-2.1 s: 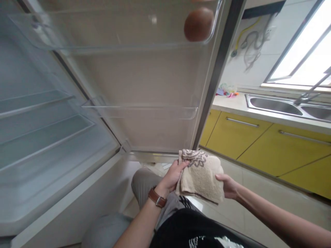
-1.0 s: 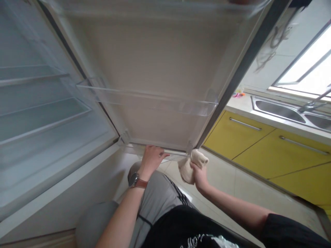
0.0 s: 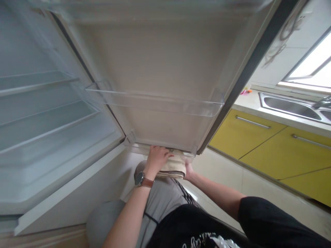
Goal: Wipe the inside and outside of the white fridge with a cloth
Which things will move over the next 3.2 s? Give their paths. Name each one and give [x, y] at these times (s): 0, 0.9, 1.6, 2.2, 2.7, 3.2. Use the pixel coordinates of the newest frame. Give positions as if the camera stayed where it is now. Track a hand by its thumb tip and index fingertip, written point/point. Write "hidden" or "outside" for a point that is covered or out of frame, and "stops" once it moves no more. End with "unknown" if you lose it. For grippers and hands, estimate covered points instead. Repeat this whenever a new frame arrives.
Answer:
beige patterned cloth: [172, 165] [322, 88] [172, 95] [180, 105] [186, 102] [172, 101]
left hand: [172, 152]/[170, 158] [176, 148]/[173, 154] [171, 148]/[169, 142] [153, 121]/[163, 90] [178, 109]/[179, 94] [168, 106]/[161, 98]
right hand: [176, 157]/[171, 161] [287, 98]/[299, 77] [175, 102]/[173, 99] [248, 71]/outside [216, 100]/[235, 84] [220, 98]/[233, 88]

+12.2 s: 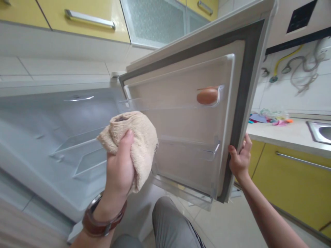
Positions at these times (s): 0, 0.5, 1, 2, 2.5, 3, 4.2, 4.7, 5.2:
beige patterned cloth: [133, 145] [186, 143] [202, 145] [167, 136] [164, 137] [164, 139] [188, 143] [178, 145] [164, 137]
left hand: [133, 131]/[131, 127] [208, 150]/[204, 149] [217, 155]/[217, 141] [184, 140]/[177, 137] [182, 141]/[174, 138] [181, 141]/[173, 138] [197, 135]/[190, 143] [186, 138]/[181, 143] [170, 131]/[168, 138]

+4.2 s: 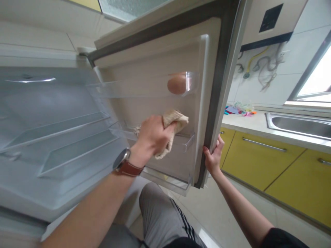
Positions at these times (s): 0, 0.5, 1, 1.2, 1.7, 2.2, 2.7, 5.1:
beige patterned cloth: [168, 130] [160, 133] [145, 125] [162, 127] [185, 137] [183, 143] [139, 138] hidden
white fridge door: [158, 110] [158, 110] [158, 110] [158, 110] [158, 110] [154, 111] [158, 111] [161, 116]
left hand: [176, 121]/[170, 130] [167, 126]/[163, 131] [150, 119]/[149, 126] [165, 119]/[164, 126] [199, 167]/[197, 157] [191, 179]/[187, 170] [142, 159]/[144, 154] unknown

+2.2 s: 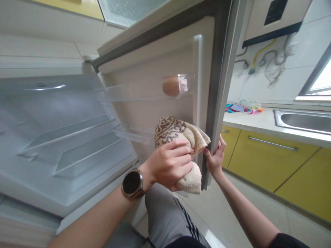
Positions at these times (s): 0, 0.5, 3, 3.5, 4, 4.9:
beige patterned cloth: [182, 143] [141, 139] hidden hidden hidden [164, 137]
white fridge door: [155, 112] [160, 111] [164, 116] [163, 117] [161, 116] [160, 114]
left hand: [191, 178]/[187, 170] [144, 159]/[146, 154] unknown

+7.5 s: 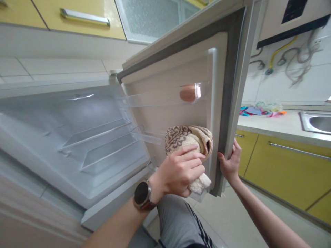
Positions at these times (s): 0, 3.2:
beige patterned cloth: [189, 148] [167, 117]
white fridge door: [170, 118] [189, 126]
left hand: [196, 179]/[199, 175] [155, 107]/[154, 106]

